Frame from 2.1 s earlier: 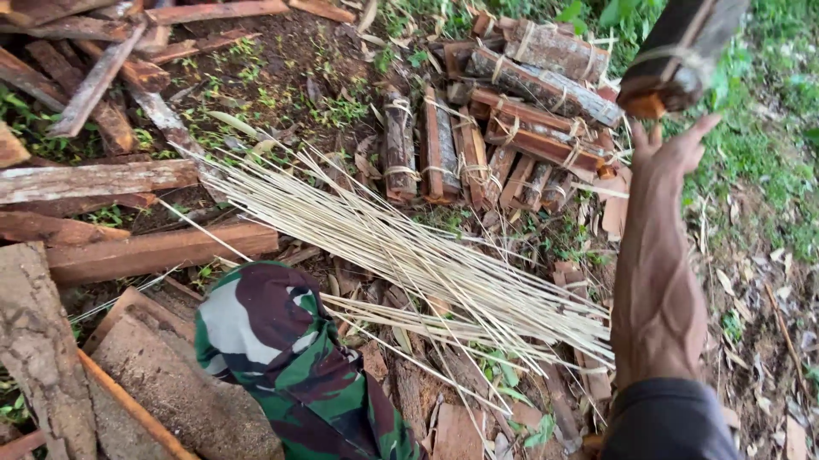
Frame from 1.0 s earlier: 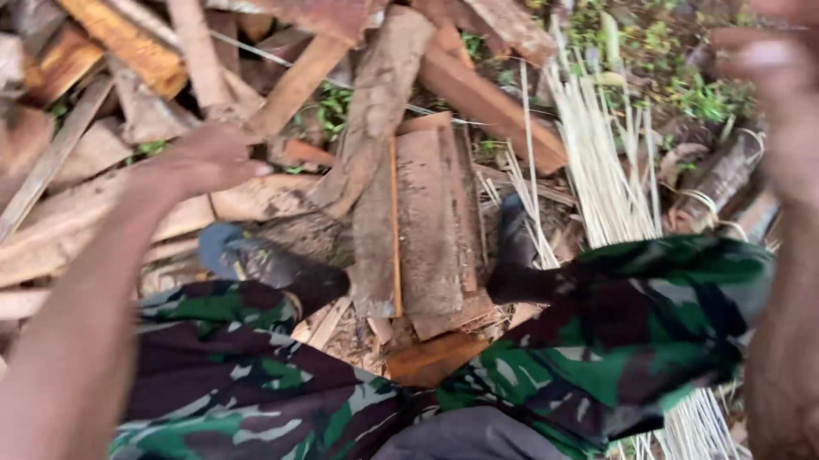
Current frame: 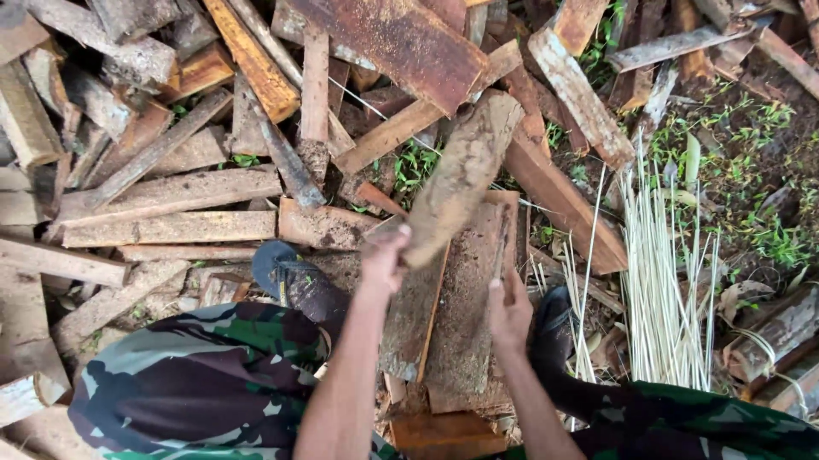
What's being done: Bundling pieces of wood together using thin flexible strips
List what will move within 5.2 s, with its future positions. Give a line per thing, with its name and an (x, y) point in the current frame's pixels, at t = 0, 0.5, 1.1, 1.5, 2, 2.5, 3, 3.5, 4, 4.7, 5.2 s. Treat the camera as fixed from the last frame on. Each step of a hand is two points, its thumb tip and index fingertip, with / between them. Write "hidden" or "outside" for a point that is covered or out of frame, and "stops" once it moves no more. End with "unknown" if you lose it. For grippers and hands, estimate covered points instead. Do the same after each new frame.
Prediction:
dark red wood slab with a knot: (461, 176) (510, 177) (500, 263) (480, 238) (456, 275) (447, 282) (438, 280) (438, 283) (435, 286) (441, 293) (441, 291)
brown plank with gray speckled bark: (563, 202) (563, 202) (563, 202) (563, 202) (563, 202) (563, 202) (563, 202) (563, 202) (563, 202) (539, 200) (502, 228)
left hand: (407, 220)/(401, 229) (537, 279)/(528, 269) (432, 275)/(433, 268) (454, 218)/(452, 220) (433, 258)/(439, 265) (446, 326)/(408, 317) (433, 308)/(402, 289) (430, 301)/(414, 267) (407, 266)/(392, 244) stops
right hand: (492, 285)/(509, 269) (468, 255)/(520, 228) (531, 341)/(484, 296) (490, 325)/(484, 279) (460, 289)/(483, 303) (446, 274)/(445, 251) (431, 268)/(448, 263) (416, 272)/(434, 269) (491, 217)/(487, 217) (600, 236)/(601, 209) unknown

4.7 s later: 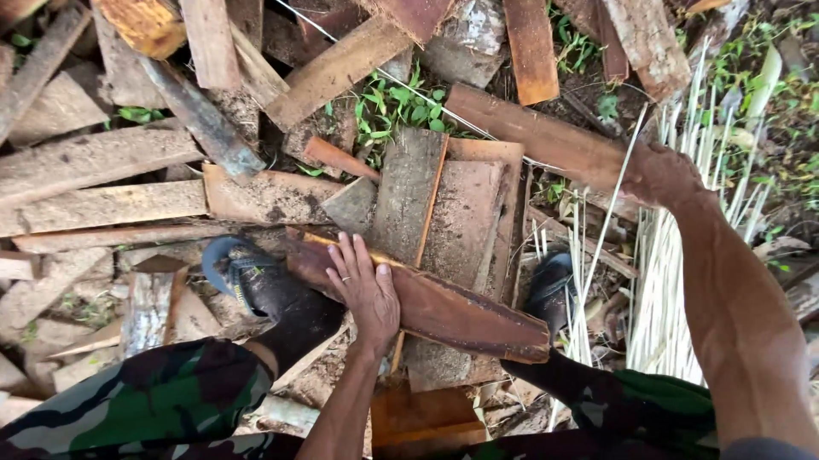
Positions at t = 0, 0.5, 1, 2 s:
dark red wood slab with a knot: (420, 300) (421, 287) (415, 310) (364, 256)
brown plank with gray speckled bark: (557, 141) (502, 203) (405, 312) (378, 362)
left hand: (381, 265)/(357, 237) (383, 258)/(356, 231) (300, 309)/(307, 302) (324, 277)/(312, 290)

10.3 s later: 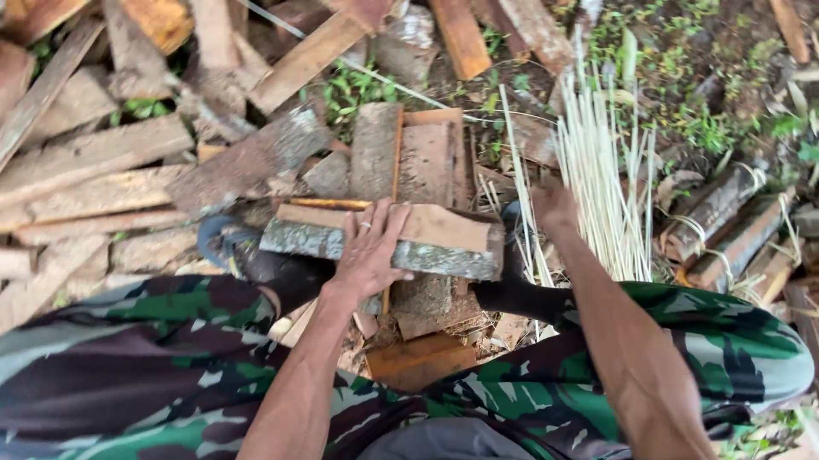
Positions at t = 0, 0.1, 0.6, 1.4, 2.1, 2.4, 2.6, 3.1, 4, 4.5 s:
wood slab with green lichen spots: (311, 59) (311, 59) (311, 59) (346, 71) (286, 94) (216, 105) (359, 154) (392, 235) (376, 220) (379, 220)
left hand: (412, 278)/(407, 204) (413, 282)/(408, 203) (312, 171)/(277, 132) (344, 104)/(315, 60) (361, 91)/(304, 95) (224, 91)/(230, 91) (274, 143)/(285, 142) (363, 243)/(376, 190) (412, 238)/(423, 193) (400, 249)/(412, 184)
right hand: (530, 196)/(537, 185) (529, 236)/(534, 242) (528, 222)/(532, 217) (522, 248)/(533, 243) (567, 171)/(583, 165) (525, 118)/(537, 93) (568, 107)/(536, 88) (550, 182)/(536, 167) (521, 247)/(519, 253) (529, 268)/(555, 233)

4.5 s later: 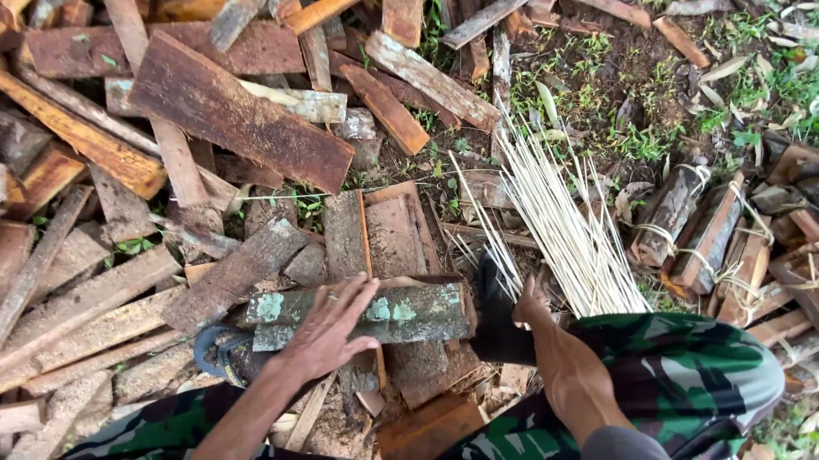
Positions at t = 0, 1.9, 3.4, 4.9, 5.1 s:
bunch of thin pale strips: (576, 243) (514, 317) (449, 315) stops
single thin pale tying strip: hidden hidden (630, 196) (479, 399) (473, 404)
left hand: (376, 345)/(373, 280) (260, 280)/(275, 249) (640, 306)/(610, 283) (453, 280)/(447, 280) (451, 281)/(450, 281)
right hand: (519, 317)/(534, 275) (530, 380)/(544, 361) (810, 314)/(771, 293) outside outside

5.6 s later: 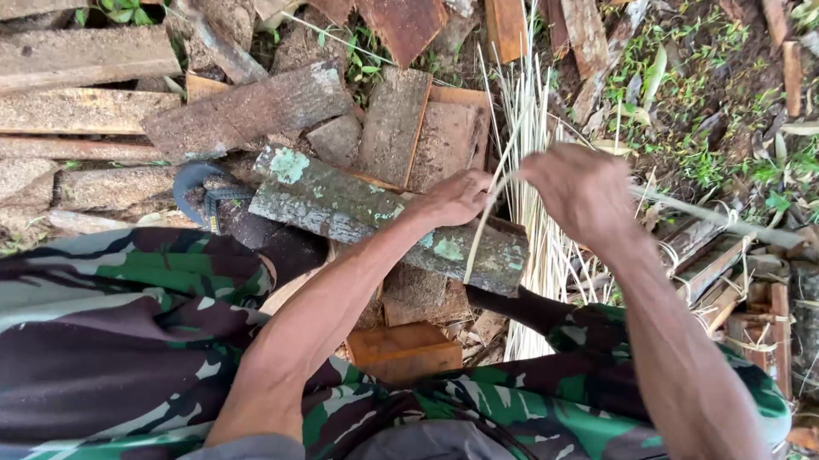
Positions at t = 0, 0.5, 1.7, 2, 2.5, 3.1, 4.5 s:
single thin pale tying strip: (484, 224) (475, 223) (469, 302) (475, 249) (480, 225) (464, 159) (475, 204)
left hand: (486, 197)/(484, 207) (488, 187)/(481, 187) (492, 186)/(479, 190) (470, 224)/(479, 212) (481, 212)/(480, 207) (471, 178)/(482, 172) (482, 124)/(488, 140)
right hand: (521, 175)/(525, 176) (492, 181)/(493, 193) (470, 272)/(462, 225) (490, 188)/(483, 183) (504, 188)/(487, 187) (465, 246)/(463, 209) (429, 247)/(434, 239)

